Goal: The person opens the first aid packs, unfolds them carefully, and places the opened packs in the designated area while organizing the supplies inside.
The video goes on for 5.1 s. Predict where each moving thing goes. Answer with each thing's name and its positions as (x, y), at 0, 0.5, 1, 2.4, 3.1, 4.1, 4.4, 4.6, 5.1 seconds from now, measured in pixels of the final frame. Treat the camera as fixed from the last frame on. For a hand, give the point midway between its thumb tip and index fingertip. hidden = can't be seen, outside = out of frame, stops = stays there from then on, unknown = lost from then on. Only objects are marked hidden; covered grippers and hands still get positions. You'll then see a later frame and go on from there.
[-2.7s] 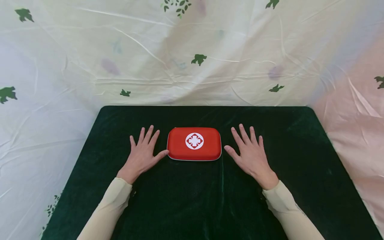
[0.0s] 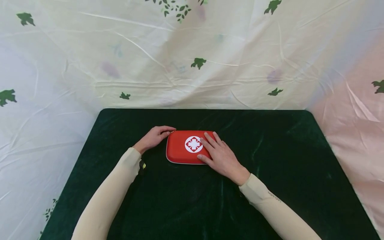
left hand: (173, 132) (172, 132) (169, 132) (165, 141) (165, 144) (165, 149) stops

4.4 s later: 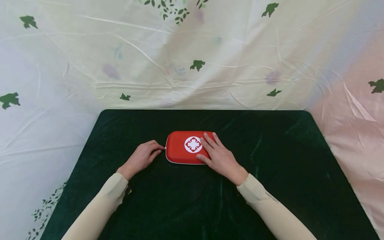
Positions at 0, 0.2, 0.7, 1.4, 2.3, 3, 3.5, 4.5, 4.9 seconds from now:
left hand: (164, 151) (164, 151) (164, 154) (164, 158) (164, 161) (166, 165) (168, 169) (177, 170) (176, 168)

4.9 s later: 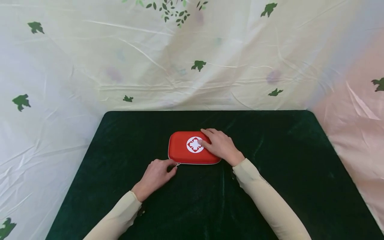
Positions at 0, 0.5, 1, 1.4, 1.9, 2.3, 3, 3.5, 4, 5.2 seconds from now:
red zippered first aid kit: (195, 147) (198, 147) (201, 147) (203, 147) (205, 147) stops
left hand: (178, 168) (177, 156) (179, 146) (182, 140) (187, 137) (188, 137) (185, 136) (185, 138) (184, 140) (184, 143)
right hand: (202, 136) (209, 140) (212, 148) (213, 153) (214, 159) (214, 160) (208, 147) unknown

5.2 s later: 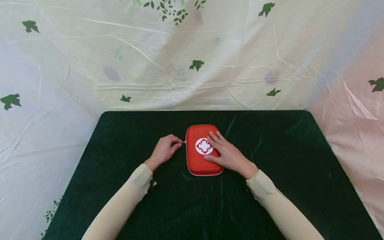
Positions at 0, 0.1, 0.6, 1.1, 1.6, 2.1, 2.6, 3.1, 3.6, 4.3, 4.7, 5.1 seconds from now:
left hand: (182, 144) (182, 144) (183, 146) (182, 147) (182, 149) (182, 151) (183, 152) (182, 155) (183, 159) (183, 163) stops

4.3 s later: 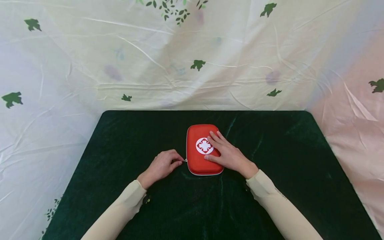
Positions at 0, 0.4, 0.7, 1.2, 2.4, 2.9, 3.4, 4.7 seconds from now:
left hand: (183, 162) (184, 164) (184, 165) (184, 167) (187, 175) (189, 173) (190, 174) (183, 151)

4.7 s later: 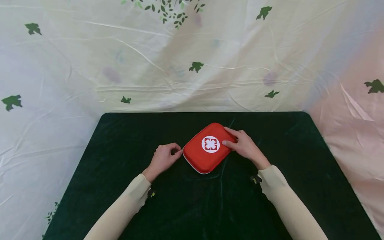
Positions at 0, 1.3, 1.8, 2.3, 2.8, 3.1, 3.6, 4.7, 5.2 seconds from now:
left hand: (182, 152) (189, 136) (189, 136) (189, 136) (187, 137) (186, 138) (184, 140) (184, 143) (184, 145)
right hand: (225, 135) (234, 150) (228, 149) (215, 149) (215, 149) unknown

